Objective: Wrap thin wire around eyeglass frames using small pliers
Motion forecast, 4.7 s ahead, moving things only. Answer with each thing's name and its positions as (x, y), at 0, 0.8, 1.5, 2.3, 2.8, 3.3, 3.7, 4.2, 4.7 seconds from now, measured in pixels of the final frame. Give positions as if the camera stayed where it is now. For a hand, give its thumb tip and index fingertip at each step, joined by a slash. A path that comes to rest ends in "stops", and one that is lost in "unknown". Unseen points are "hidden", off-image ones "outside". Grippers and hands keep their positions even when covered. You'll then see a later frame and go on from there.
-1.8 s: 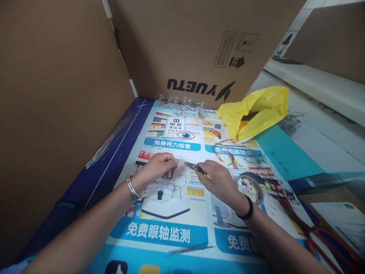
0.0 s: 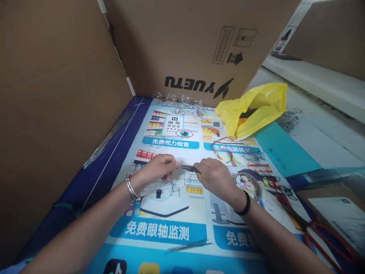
left hand: (180, 164)/(175, 171) (178, 171)/(177, 173) (178, 171)/(178, 176) (177, 165)/(175, 171) (176, 165)/(175, 170) (180, 169)/(177, 174) stops

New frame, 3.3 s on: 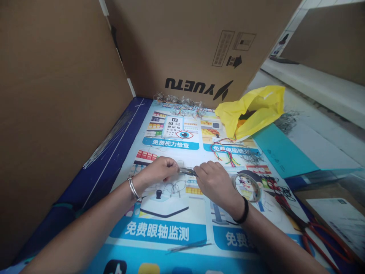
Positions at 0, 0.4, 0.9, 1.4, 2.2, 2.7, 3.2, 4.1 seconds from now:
left hand: (180, 169)/(177, 174) (181, 170)/(178, 175) (180, 171)/(176, 176) (179, 172)/(175, 177) (179, 171)/(177, 176) (176, 176)/(174, 180) (176, 175)/(174, 179) (177, 170)/(175, 174)

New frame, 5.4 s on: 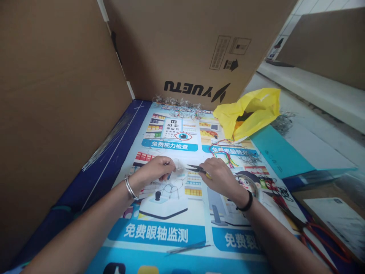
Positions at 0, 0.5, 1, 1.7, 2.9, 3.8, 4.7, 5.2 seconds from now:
small yellow-handled pliers: (200, 169) (198, 172) (197, 173) (197, 170) (199, 173) (201, 172) (199, 176) (200, 175)
thin silver wire frame: (173, 182) (174, 182) (174, 182) (175, 180) (176, 179) (175, 187) (174, 191) (175, 192)
left hand: (175, 169)/(173, 173) (175, 169)/(174, 172) (175, 170)/(174, 173) (172, 167)/(173, 172) (174, 168)/(175, 168) (184, 178)/(184, 171) (181, 171)/(178, 176) (184, 176)/(181, 175)
right hand: (201, 172)/(201, 171) (208, 177)/(200, 175) (202, 176)/(199, 176) (207, 171)/(203, 171) (201, 178)/(202, 181) (205, 176)/(206, 180) (208, 178)/(207, 182) (203, 179)/(204, 181)

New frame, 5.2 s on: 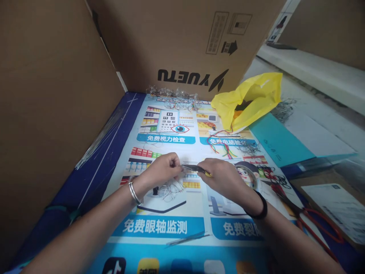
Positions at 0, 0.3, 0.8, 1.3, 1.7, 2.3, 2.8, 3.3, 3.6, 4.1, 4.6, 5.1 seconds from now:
left hand: (182, 169)/(178, 169) (185, 171)/(179, 168) (184, 170)/(180, 167) (182, 170)/(180, 168) (182, 167)/(179, 165) (182, 165)/(177, 165) (181, 166)/(178, 163) (180, 165)/(178, 164) (178, 163)/(176, 163) (178, 160)/(176, 164) (178, 160)/(175, 163) (178, 160)/(177, 157)
right hand: (200, 171)/(202, 174) (202, 171)/(203, 174) (199, 171)/(199, 174) (197, 171)/(195, 173) (194, 170)/(194, 174) (192, 172)/(193, 176) (191, 173)/(191, 177) (192, 172)/(192, 176) (196, 170)/(196, 173) (200, 169)/(198, 172) stops

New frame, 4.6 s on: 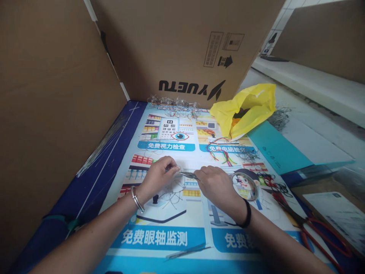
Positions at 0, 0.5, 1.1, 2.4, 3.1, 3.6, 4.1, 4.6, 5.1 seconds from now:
thin silver wire frame: (173, 191) (174, 188) (172, 187) (171, 187) (172, 185) stops
left hand: (178, 168)/(175, 170) (178, 168)/(177, 165) (170, 166)/(170, 166) stops

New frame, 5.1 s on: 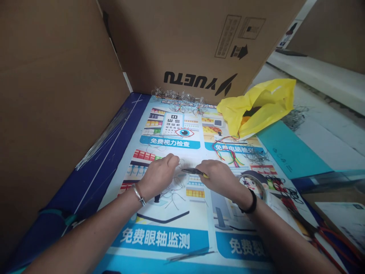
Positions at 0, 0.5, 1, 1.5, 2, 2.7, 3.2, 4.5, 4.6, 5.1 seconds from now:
small yellow-handled pliers: (196, 170) (196, 170) (196, 170) (195, 170) (196, 170) (193, 181) (193, 191) (199, 200) (201, 197) (203, 185)
left hand: (173, 164)/(174, 166) (173, 164)/(174, 166) (173, 164)/(174, 166) (174, 164)/(175, 167) (175, 165)/(174, 167) (171, 162)/(168, 161) (167, 158)/(165, 157) (159, 150)/(162, 151) (157, 149)/(160, 151) (182, 182)/(184, 184)
right hand: (202, 173)/(200, 175) (200, 172)/(200, 175) (201, 172)/(200, 175) (201, 172)/(199, 174) (201, 171)/(201, 173) (202, 180)/(200, 183) (203, 188)/(201, 193) (215, 199)/(212, 205) (217, 197)/(214, 203) (219, 183)/(217, 191)

